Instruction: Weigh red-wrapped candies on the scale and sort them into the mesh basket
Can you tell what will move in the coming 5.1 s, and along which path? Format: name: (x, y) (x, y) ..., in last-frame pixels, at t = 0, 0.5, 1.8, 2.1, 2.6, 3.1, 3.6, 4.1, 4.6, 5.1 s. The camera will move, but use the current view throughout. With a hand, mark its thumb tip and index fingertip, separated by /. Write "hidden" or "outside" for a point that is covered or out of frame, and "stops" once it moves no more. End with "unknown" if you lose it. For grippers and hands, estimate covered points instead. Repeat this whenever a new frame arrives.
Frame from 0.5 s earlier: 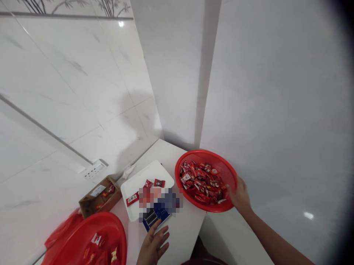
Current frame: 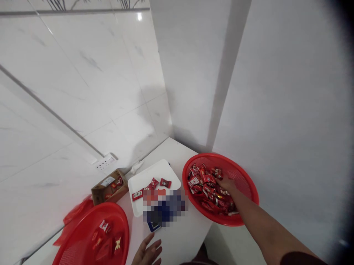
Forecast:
handful of red-wrapped candies: hidden hidden outside outside outside outside outside outside (171, 261) (180, 243)

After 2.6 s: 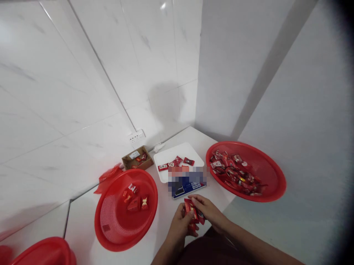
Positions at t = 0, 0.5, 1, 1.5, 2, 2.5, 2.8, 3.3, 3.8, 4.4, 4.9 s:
handful of red-wrapped candies: (194, 213) (195, 215) (192, 218) (194, 216) (204, 207) (211, 198) (209, 196) (205, 204) (199, 220) (199, 224) (200, 219)
long red candy with white label: (163, 167) (163, 167) (163, 167) (163, 167) (163, 167) (162, 165) (170, 160) (182, 163) stops
left hand: (194, 208)/(193, 206) (199, 217)/(195, 205) (187, 209)/(185, 202) (186, 207)/(181, 199) (166, 176)/(166, 170) (161, 168)/(163, 163) (172, 164)/(171, 160) (190, 190)/(191, 190) (190, 216)/(191, 214) (197, 222)/(194, 211) (193, 215)/(190, 215)
right hand: (190, 197)/(187, 198) (191, 207)/(190, 214) (187, 209)/(186, 215) (189, 209)/(186, 209) (198, 198)/(197, 201) (205, 191)/(205, 193) (203, 189)/(203, 193) (199, 195)/(198, 199) (194, 210)/(192, 214) (194, 212)/(187, 217) (195, 211)/(193, 215)

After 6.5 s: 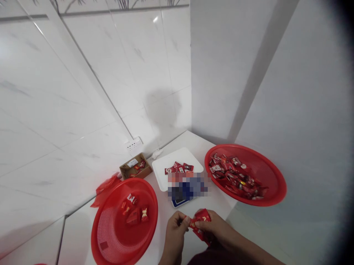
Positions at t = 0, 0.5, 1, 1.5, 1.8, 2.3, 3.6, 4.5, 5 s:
left hand: (189, 217)/(188, 224) (187, 214)/(188, 224) (187, 218)/(187, 233) (183, 212)/(187, 222) (189, 216)/(187, 225) (187, 216)/(187, 223) (191, 219)/(190, 224) (182, 215)/(181, 209) (196, 228)/(188, 221)
right hand: (194, 224)/(196, 221) (195, 217)/(197, 219) (192, 221)/(197, 221) (192, 217)/(192, 218) (191, 223)/(192, 224) (191, 209)/(194, 215) (191, 220)/(191, 219) (192, 211)/(194, 214) (191, 218)/(192, 218)

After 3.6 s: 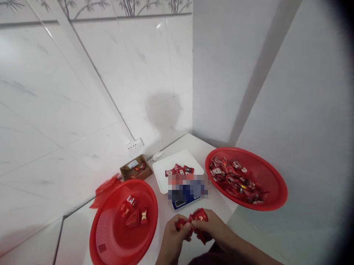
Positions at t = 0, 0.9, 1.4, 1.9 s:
left hand: (192, 221)/(191, 226) (183, 217)/(182, 211) (197, 230)/(189, 223) (194, 228)/(195, 237)
right hand: (191, 222)/(191, 221) (193, 213)/(195, 216) (192, 220)/(193, 220) (193, 215)/(195, 218)

